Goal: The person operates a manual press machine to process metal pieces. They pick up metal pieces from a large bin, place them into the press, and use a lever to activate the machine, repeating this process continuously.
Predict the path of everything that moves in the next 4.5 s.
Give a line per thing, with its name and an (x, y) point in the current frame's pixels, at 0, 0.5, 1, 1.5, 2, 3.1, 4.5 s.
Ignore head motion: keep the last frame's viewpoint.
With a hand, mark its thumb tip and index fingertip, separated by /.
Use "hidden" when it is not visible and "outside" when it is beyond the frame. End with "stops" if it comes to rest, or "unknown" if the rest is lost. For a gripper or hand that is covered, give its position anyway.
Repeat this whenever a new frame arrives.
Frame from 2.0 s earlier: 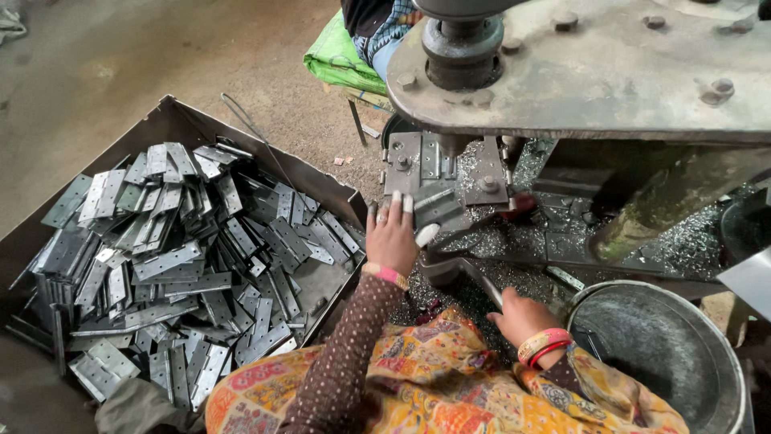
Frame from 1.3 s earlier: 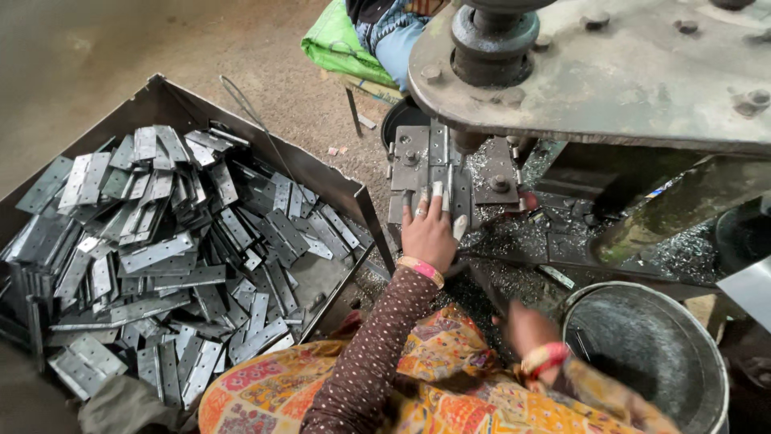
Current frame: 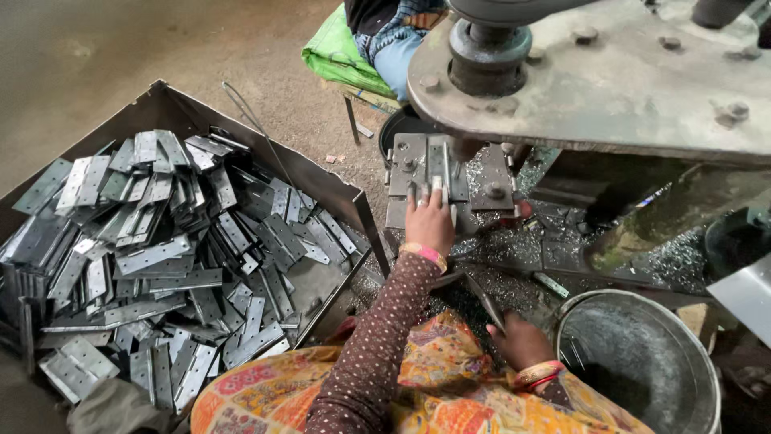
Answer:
metal press lever: (475, 289) (477, 289) (482, 275) (482, 274) (478, 277) (478, 288) (482, 281)
steel hinge: (446, 169) (442, 161) (452, 213) (433, 208) (450, 212) (446, 184) (448, 163)
left hand: (449, 214)/(443, 218) (442, 197)/(438, 201) (457, 251)/(450, 241) (447, 213)/(443, 202) (454, 244)/(442, 224) (445, 223)/(441, 211) (302, 248)/(283, 251)
right hand: (489, 327)/(508, 324) (491, 331)/(511, 329) (486, 283)/(521, 256) (487, 285)/(522, 258) (483, 313)/(505, 295) (488, 328)/(509, 317) (504, 328)/(530, 325)

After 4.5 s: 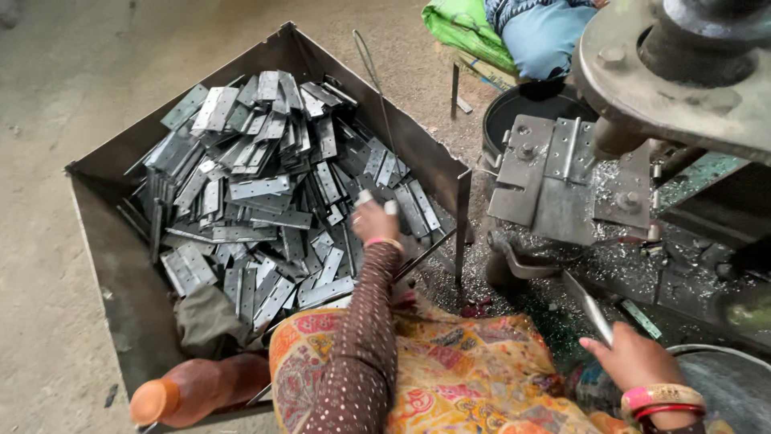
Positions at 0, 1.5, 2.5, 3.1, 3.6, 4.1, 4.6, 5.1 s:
metal press lever: (571, 285) (579, 291) (570, 293) (573, 298) (565, 295) (601, 287) (591, 285) (579, 289)
steel hinge: hidden (570, 198) (567, 178) (572, 164) (570, 144) (577, 234) (550, 188) (571, 192)
left hand: (387, 206)/(368, 205) (567, 234)/(555, 219) (564, 218)/(550, 213) (561, 205)/(555, 202) (557, 187)/(551, 184) (561, 248)/(566, 231) (541, 218)/(531, 189) (574, 225)/(557, 217)
right hand: (586, 340)/(617, 346) (580, 329)/(604, 327) (574, 336)/(599, 337) (573, 341)/(601, 336) (569, 332)/(593, 337) (607, 292)/(659, 276) (593, 302)/(637, 287) (579, 326)/(609, 323)

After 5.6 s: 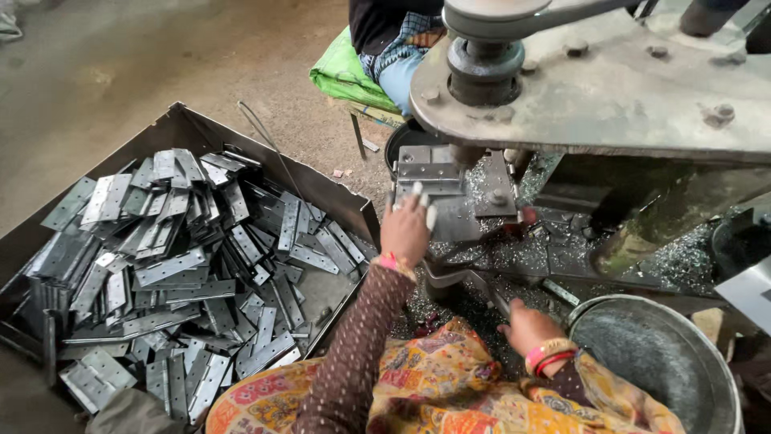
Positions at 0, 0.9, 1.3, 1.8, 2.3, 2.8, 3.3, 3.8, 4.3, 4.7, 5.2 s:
steel hinge: (429, 180) (446, 189) (443, 187) (444, 189) (446, 183) (449, 174) (447, 169) (443, 161) (450, 169) stops
steel hinge: hidden hidden hidden hidden hidden (326, 242) (326, 242) (326, 242) (330, 248) (327, 252) (357, 201)
left hand: (425, 217)/(422, 204) (448, 222)/(439, 214) (445, 216)/(439, 218) (445, 221)/(439, 217) (450, 218)/(448, 211) (450, 210)/(445, 209) (450, 211)/(443, 203) (440, 208)/(440, 196) (355, 258)/(329, 251) (323, 270)/(322, 256) (360, 221)/(358, 218)
right hand: (500, 328)/(518, 316) (495, 324)/(513, 315) (494, 322)/(511, 314) (493, 315)/(512, 308) (493, 317)/(516, 311) (490, 310)/(513, 303) (490, 320)/(513, 312) (498, 331)/(520, 329) (507, 331)/(533, 328) (505, 326)/(531, 321) (496, 325)/(518, 318)

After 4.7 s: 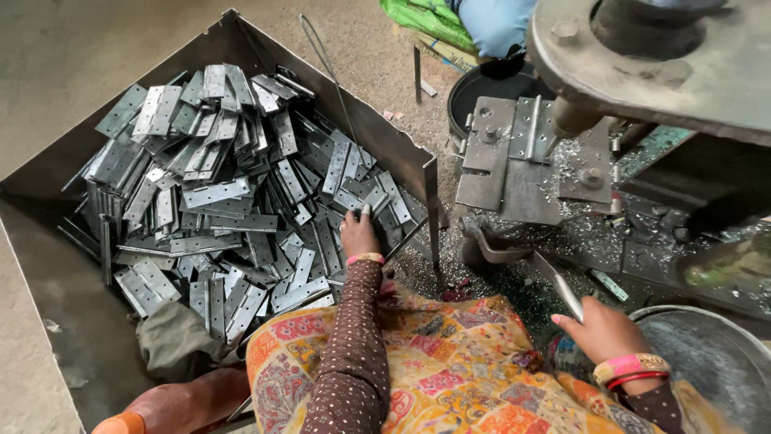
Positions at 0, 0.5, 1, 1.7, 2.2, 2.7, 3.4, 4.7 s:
metal press lever: (542, 265) (539, 268) (551, 271) (549, 269) (545, 276) (543, 282) (559, 269) (552, 271)
steel hinge: (371, 205) (424, 159) (537, 199) (536, 172) (534, 161) (542, 146) (541, 133) (539, 179)
left hand: (365, 223)/(365, 207) (422, 182)/(421, 178) (534, 238)/(522, 203) (530, 215)/(520, 193) (527, 206)/(521, 195) (535, 196)/(526, 193) (525, 191)/(521, 179) (542, 213)/(524, 208)
right hand: (557, 318)/(587, 318) (546, 315)/(572, 312) (550, 314)/(577, 305) (554, 310)/(577, 303) (549, 321)/(577, 313) (549, 318)/(573, 314) (557, 294)/(589, 291) (551, 310)/(579, 295)

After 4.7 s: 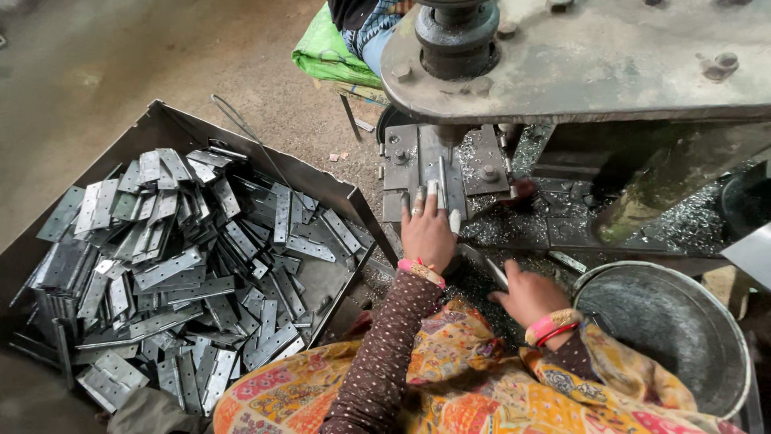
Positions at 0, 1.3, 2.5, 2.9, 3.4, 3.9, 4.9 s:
steel hinge: (443, 188) (435, 175) (430, 146) (435, 150) stops
steel hinge: (341, 231) (341, 231) (341, 231) (336, 239) (317, 242) (338, 207) (447, 187)
left hand: (454, 216)/(442, 215) (444, 204)/(434, 198) (437, 194)/(434, 188) (346, 241)/(320, 244) (323, 258)/(303, 250) (324, 220)/(312, 199) (453, 224)/(443, 224)
right hand: (494, 298)/(514, 279) (498, 310)/(519, 307) (499, 312)/(523, 314) (507, 318)/(533, 311) (509, 313)/(534, 305) (499, 312)/(523, 306) (506, 310)/(526, 304)

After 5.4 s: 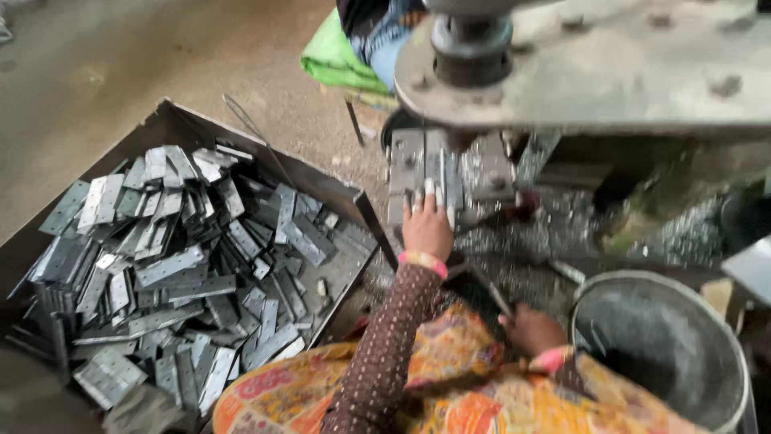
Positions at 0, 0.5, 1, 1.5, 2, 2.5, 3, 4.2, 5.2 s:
steel hinge: (442, 178) (441, 173) (440, 163) (451, 216) (431, 212) (446, 204) (449, 203) (448, 177) (439, 158)
left hand: (443, 219)/(439, 207) (445, 213)/(441, 210) (439, 196)/(438, 200) (450, 248)/(449, 227) (454, 216)/(436, 196) (451, 231)/(439, 218) (454, 231)/(443, 225) (451, 216)/(448, 216) (403, 217)/(399, 205)
right hand: (499, 325)/(517, 320) (496, 325)/(517, 324) (501, 331)/(520, 327) (493, 280)/(525, 254) (494, 282)/(528, 254) (492, 313)/(512, 291) (500, 314)/(518, 299) (495, 309)/(518, 299) (508, 327)/(529, 320)

